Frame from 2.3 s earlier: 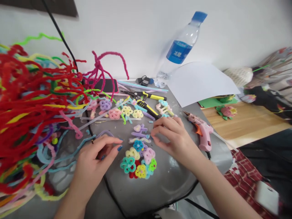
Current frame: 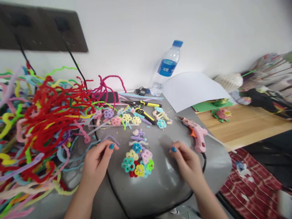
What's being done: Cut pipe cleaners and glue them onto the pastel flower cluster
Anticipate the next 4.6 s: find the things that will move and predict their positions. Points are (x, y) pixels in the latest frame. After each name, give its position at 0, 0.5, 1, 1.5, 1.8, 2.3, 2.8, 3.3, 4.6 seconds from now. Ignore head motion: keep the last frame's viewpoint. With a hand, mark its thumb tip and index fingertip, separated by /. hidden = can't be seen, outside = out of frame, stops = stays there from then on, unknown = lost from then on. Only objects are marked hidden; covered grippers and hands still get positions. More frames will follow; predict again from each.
right hand: (174, 147)/(174, 156) (157, 140)/(151, 138) (170, 124)/(166, 127) (152, 134)/(149, 139) (177, 118)/(173, 120) (182, 135)/(181, 141) (154, 140)/(148, 142) stops

